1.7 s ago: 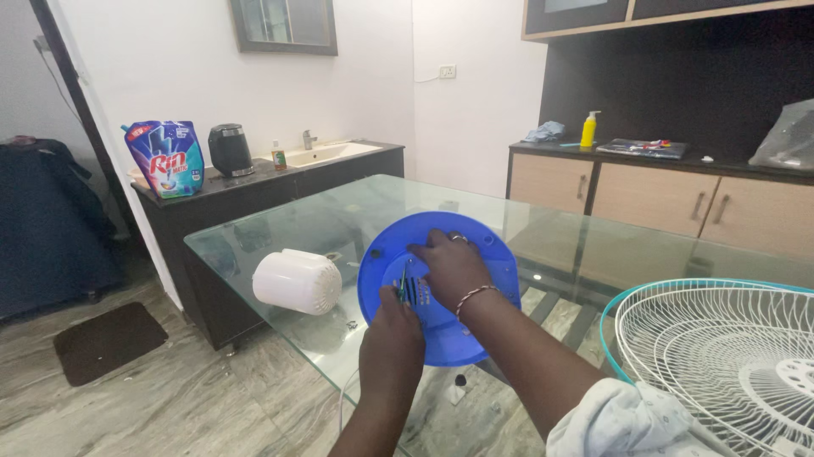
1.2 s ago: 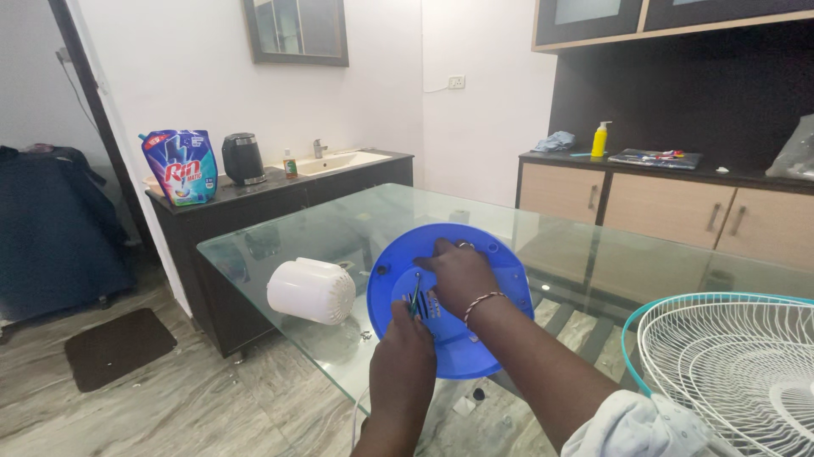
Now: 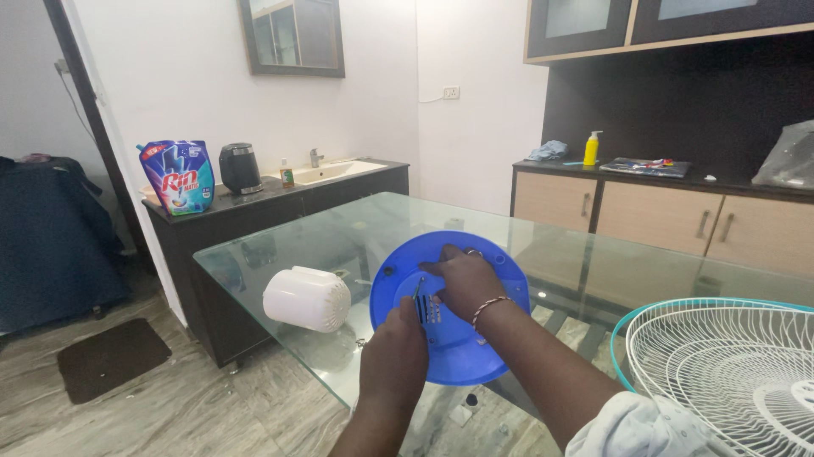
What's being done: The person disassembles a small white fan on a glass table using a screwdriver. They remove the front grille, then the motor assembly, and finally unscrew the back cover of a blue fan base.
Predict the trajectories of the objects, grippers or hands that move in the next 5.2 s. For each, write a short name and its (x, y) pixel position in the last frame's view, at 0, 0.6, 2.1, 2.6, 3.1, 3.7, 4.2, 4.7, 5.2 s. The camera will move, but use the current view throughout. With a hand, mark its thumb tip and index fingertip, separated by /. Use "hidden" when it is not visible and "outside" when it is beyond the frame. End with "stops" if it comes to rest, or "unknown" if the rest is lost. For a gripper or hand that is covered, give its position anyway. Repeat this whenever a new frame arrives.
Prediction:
left hand: (417, 324)/(408, 313) (414, 320)/(407, 314) (413, 318)/(408, 310) (408, 288)/(414, 311) (405, 296)/(402, 294) (421, 291)/(401, 292) (409, 293)/(411, 294) (410, 299)/(412, 300) (415, 300)/(414, 307)

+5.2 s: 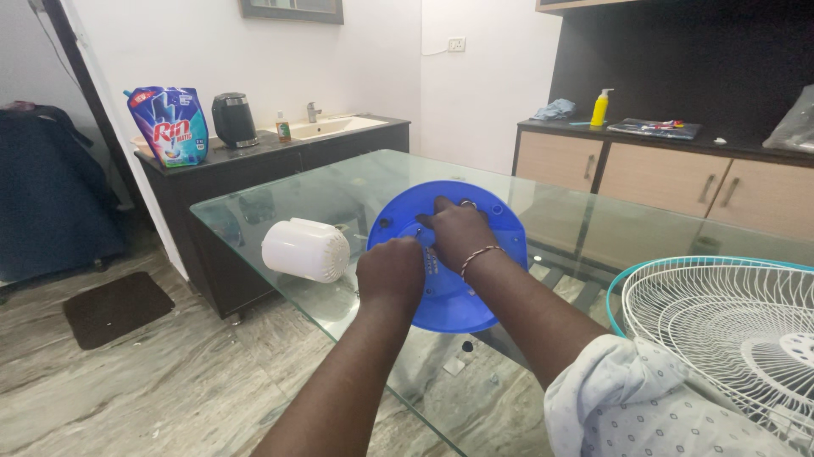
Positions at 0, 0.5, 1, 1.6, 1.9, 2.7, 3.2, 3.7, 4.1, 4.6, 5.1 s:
left hand: (410, 251)/(409, 259) (408, 247)/(409, 238) (408, 244)/(413, 248) (414, 248)/(410, 254) (419, 247)/(410, 241) (414, 237)/(409, 247) (418, 246)/(403, 236) (404, 244)/(405, 249) (407, 244)/(405, 249) (415, 248)/(407, 254) (418, 241)/(405, 247)

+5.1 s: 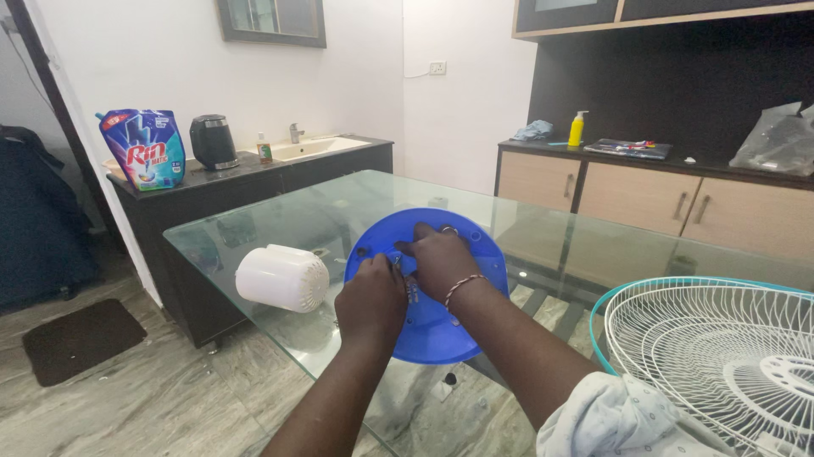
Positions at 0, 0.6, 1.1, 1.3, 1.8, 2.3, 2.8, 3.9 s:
green-handled screwdriver: (394, 267) (378, 277) (388, 270) (389, 272) (385, 269) (389, 273) stops
left hand: (398, 267)/(385, 273) (378, 292)/(374, 283) (385, 288)/(385, 280) (382, 290)/(381, 276) (375, 290)/(378, 272) (379, 288)/(376, 292) (377, 297)/(375, 275) (388, 287)/(377, 280)

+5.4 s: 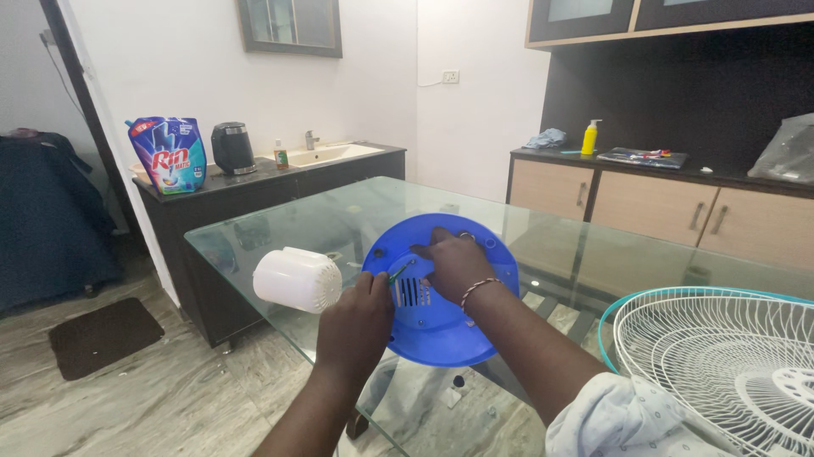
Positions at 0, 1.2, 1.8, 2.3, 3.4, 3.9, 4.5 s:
green-handled screwdriver: (396, 274) (395, 278) (397, 277) (399, 276) (410, 262) stops
left hand: (387, 295)/(382, 285) (394, 292)/(379, 302) (387, 295)/(382, 282) (397, 282)/(384, 302) (413, 268)/(405, 261) (410, 269)/(406, 267) (414, 265)/(398, 265)

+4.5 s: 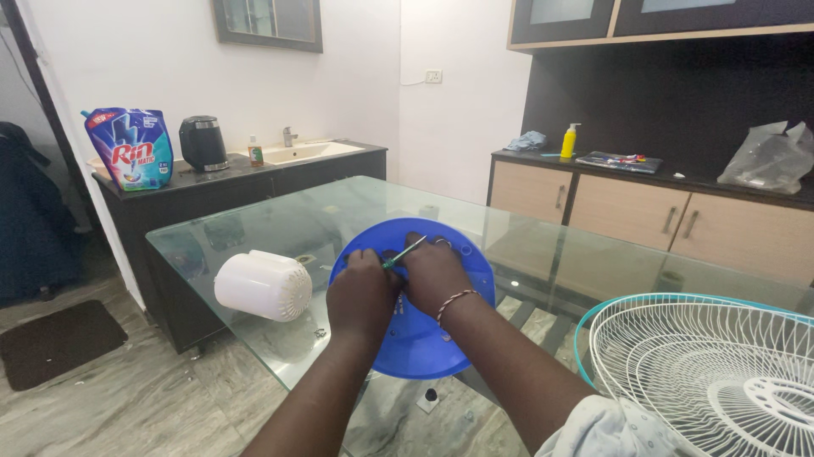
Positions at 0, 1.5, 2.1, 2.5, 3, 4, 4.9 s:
green-handled screwdriver: (390, 263) (398, 259) (396, 258) (396, 259) (395, 264) (365, 294) (370, 287)
left hand: (391, 271)/(374, 271) (379, 266)/(374, 266) (392, 272)/(375, 265) (395, 270)/(376, 264) (395, 270)/(381, 278) (362, 314)/(355, 302) (367, 302)/(358, 300)

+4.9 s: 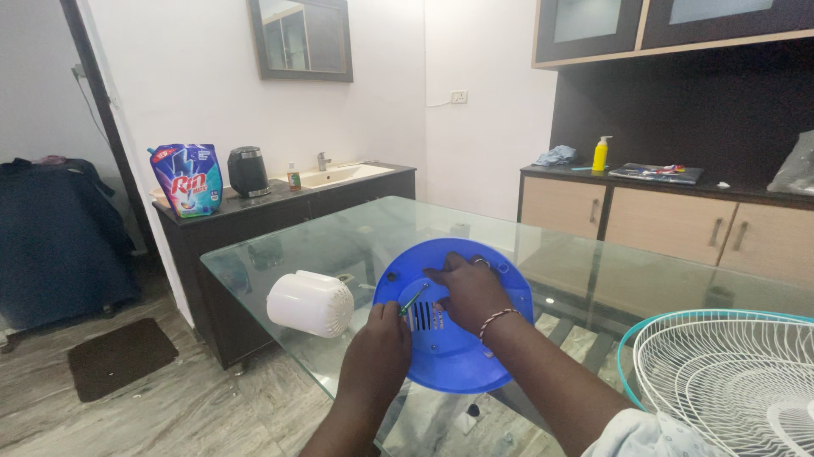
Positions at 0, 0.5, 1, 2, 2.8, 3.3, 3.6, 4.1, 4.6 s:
green-handled screwdriver: (407, 307) (413, 304) (413, 304) (413, 303) (414, 299) (423, 291) (419, 292) (421, 289) (423, 285)
left hand: (405, 321)/(396, 320) (417, 314)/(398, 306) (415, 311)/(401, 314) (403, 316)/(399, 318) (402, 318)/(399, 310) (427, 295)/(420, 288) (424, 296)/(418, 293) (425, 291)/(417, 295) (426, 289)/(407, 289)

